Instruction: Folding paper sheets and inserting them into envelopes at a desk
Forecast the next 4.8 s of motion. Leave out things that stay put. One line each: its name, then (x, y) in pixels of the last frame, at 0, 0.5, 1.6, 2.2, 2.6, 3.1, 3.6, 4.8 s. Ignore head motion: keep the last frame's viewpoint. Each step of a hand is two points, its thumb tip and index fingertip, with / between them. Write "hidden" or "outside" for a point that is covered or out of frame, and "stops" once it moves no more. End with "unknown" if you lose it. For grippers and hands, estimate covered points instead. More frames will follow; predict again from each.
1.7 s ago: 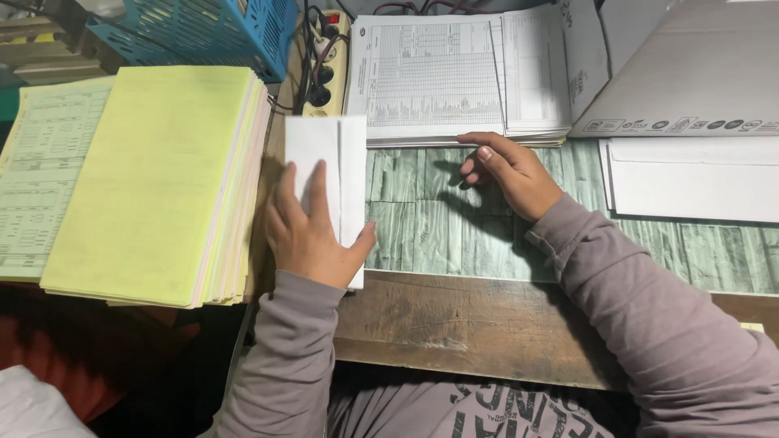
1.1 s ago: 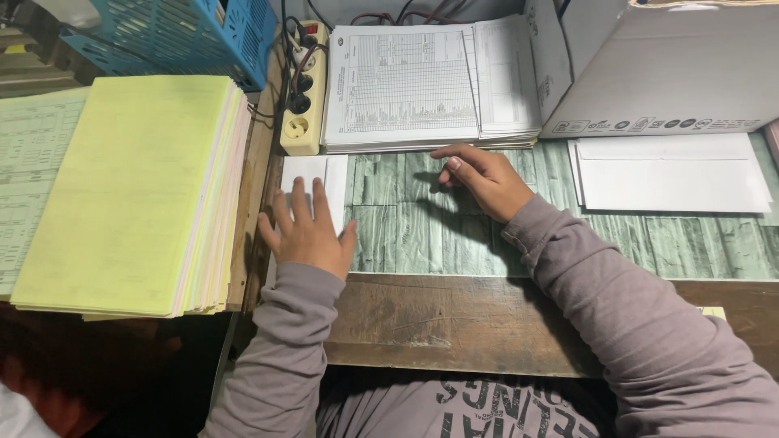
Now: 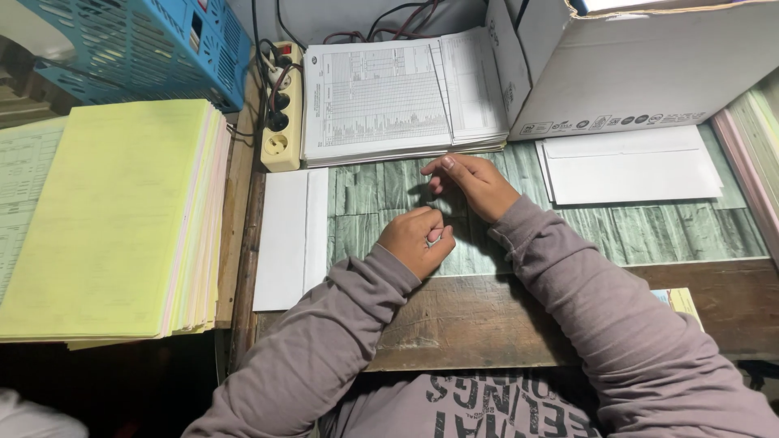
white envelope: (631, 165) (631, 165) (625, 155) (452, 194) (449, 194) (472, 208) (472, 199) (416, 207)
left hand: (451, 229)/(429, 241) (454, 235)/(435, 243) (460, 252)/(463, 240) (455, 206)/(453, 225) (438, 208)/(429, 258) (444, 204)/(433, 239) (442, 188)/(431, 225) (371, 179)/(371, 177)
right hand: (443, 158)/(422, 172) (434, 180)/(424, 180) (624, 180)/(610, 160) (464, 249)/(446, 231) (474, 223)/(470, 177) (505, 210)/(503, 191) (521, 189)/(500, 193) (561, 168)/(549, 135)

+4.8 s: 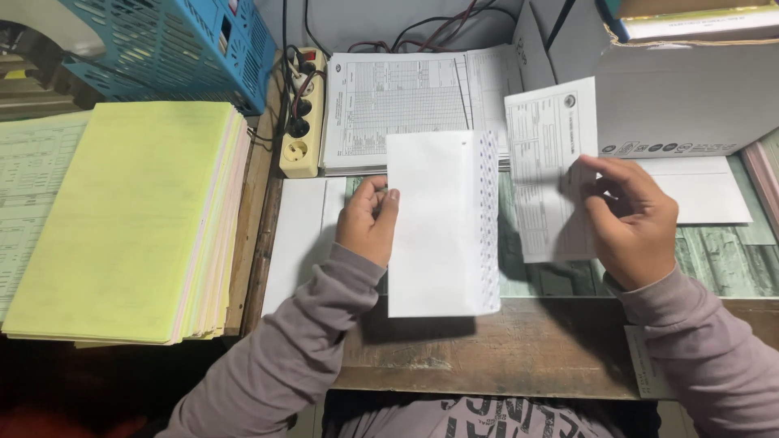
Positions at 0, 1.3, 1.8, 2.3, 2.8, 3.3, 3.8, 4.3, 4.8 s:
white envelope: (438, 224) (439, 272) (425, 263) (427, 245) (434, 258) (436, 247) (302, 208) (302, 248) (299, 246)
printed paper slip: (554, 170) (495, 102) stops
left hand: (394, 193)/(394, 190) (480, 319)/(480, 251) (472, 304)/(462, 286) (445, 238)/(440, 234) (461, 291)/(439, 248) (459, 289)/(445, 194) (347, 239)/(316, 166) (335, 256)/(315, 219) (368, 246)/(356, 196)
right hand: (594, 195)/(584, 161) (453, 155)/(454, 116) (493, 194)/(475, 181) (471, 207)/(459, 163) (470, 198)/(460, 198) (474, 192)/(465, 190) (478, 187)/(483, 146) (470, 188)/(464, 146) (484, 180)/(476, 164)

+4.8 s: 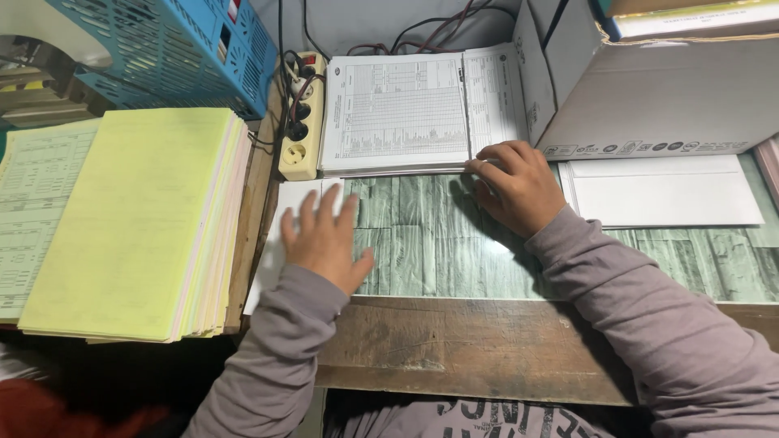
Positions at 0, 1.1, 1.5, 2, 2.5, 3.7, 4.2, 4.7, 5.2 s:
white envelope: (663, 191) (650, 205) (650, 207) (649, 209) (497, 220) (467, 227) (417, 204) (432, 234) (429, 230)
printed paper slip: hidden hidden hidden hidden hidden (488, 231) (564, 124) (493, 100) (493, 98)
left hand: (362, 249)/(350, 200) (472, 281)/(452, 285) (470, 276)/(447, 280) (472, 276)/(451, 278) (480, 254)/(461, 214) (476, 258)/(407, 174) (437, 224)/(366, 165) (448, 245)/(410, 191) (438, 247)/(405, 179)
right hand: (479, 182)/(469, 166) (603, 209)/(618, 167) (598, 203)/(616, 178) (629, 177)/(622, 161) (565, 227)/(565, 217) (487, 248)/(492, 246) (583, 155)/(615, 143) (514, 139)/(496, 99) (458, 142)/(455, 119)

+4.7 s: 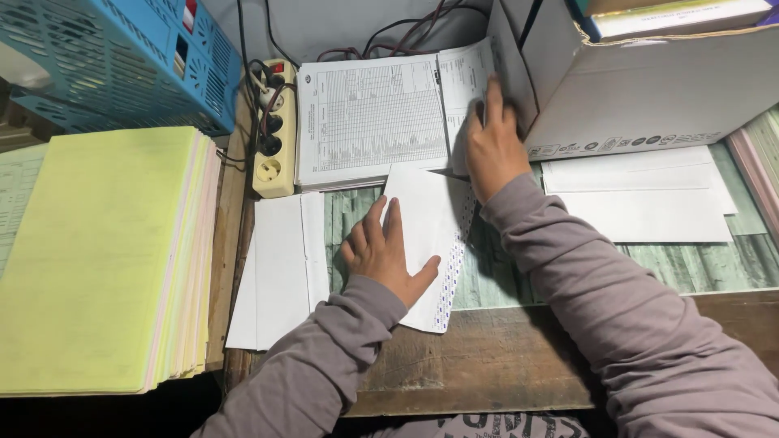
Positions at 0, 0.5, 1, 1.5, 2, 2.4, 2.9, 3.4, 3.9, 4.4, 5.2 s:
white envelope: (420, 248) (418, 244) (422, 250) (435, 241) (417, 239) (411, 215) (394, 218) (312, 228) (288, 275) (291, 277) (298, 273)
left hand: (437, 258)/(394, 204) (427, 260)/(388, 192) (428, 257)/(375, 187) (394, 215)/(395, 199) (382, 208)/(378, 198) (377, 209)/(369, 199) (375, 210)/(347, 191) (498, 383)/(497, 382) (469, 343)/(440, 342) (314, 254)/(245, 234) (298, 241)/(267, 218)
right hand: (497, 143)/(476, 103) (440, 151)/(436, 127) (464, 177)/(469, 176) (490, 169)/(485, 165) (489, 197)/(449, 208) (437, 202)/(435, 183) (434, 192)/(415, 208) (371, 241)/(337, 226) (337, 274)/(312, 254) (347, 268)/(333, 241) (347, 288)/(344, 270)

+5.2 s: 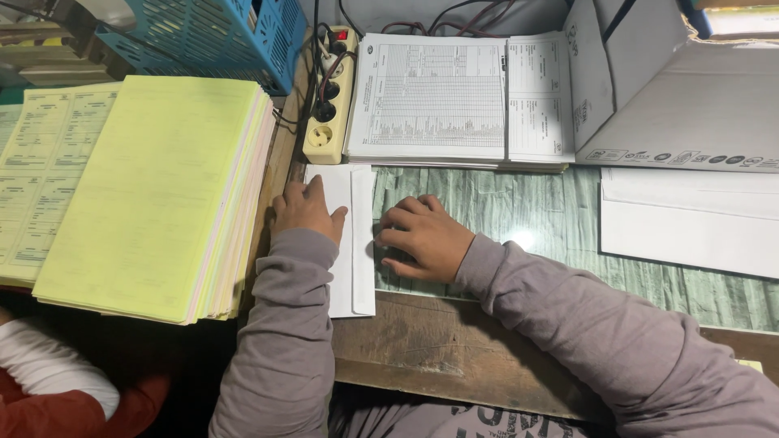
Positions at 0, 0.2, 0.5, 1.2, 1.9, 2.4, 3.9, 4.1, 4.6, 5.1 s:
white envelope: (696, 223) (696, 223) (696, 223) (696, 223) (696, 223) (696, 223) (704, 234) (707, 236) (538, 244) (500, 243)
left hand: (341, 210)/(314, 182) (357, 206)/(320, 176) (371, 219)/(331, 177) (365, 232)/(347, 171) (371, 231)/(337, 184) (380, 236)/(371, 180) (472, 284)/(479, 261) (472, 283)/(478, 262) (529, 309)/(540, 262) (487, 263)/(479, 286)
right hand: (385, 262)/(383, 244) (380, 272)/(374, 248) (384, 276)/(370, 254) (389, 228)/(383, 202) (396, 230)/(387, 206) (420, 252)/(407, 229) (666, 235)/(683, 200) (669, 226)/(678, 198) (574, 243)/(555, 221) (495, 273)/(522, 202)

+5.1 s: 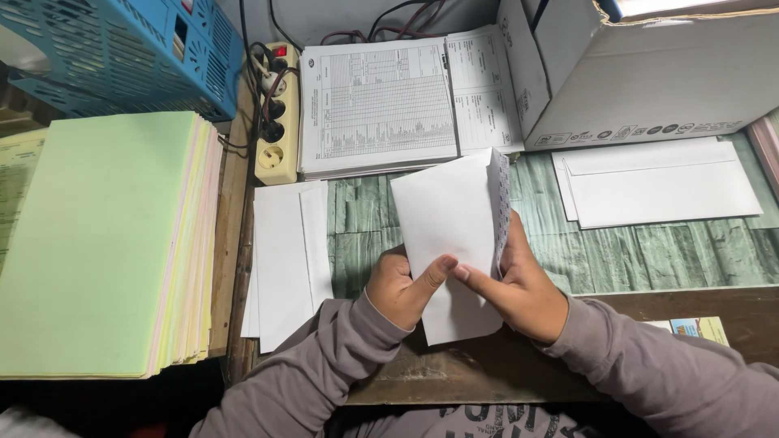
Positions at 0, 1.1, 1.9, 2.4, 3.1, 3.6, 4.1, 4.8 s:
white envelope: (453, 243) (426, 235) (429, 239) (378, 221) (393, 234) (393, 227) (379, 216) (242, 202)
printed paper slip: hidden hidden hidden (452, 218) (478, 83) (476, 77) (476, 94) (476, 94)
left hand: (447, 263)/(444, 286) (430, 237)/(359, 178) (445, 257)/(398, 176) (404, 227)/(349, 164) (412, 238)/(371, 179) (404, 234)/(363, 168) (405, 212)/(349, 175) (319, 237)/(232, 204)
right hand: (455, 273)/(472, 198) (468, 252)/(461, 224) (461, 277)/(439, 245) (480, 225)/(474, 214) (455, 122)/(477, 78) (427, 145)/(428, 111) (442, 181)/(414, 207) (433, 194)/(417, 154)

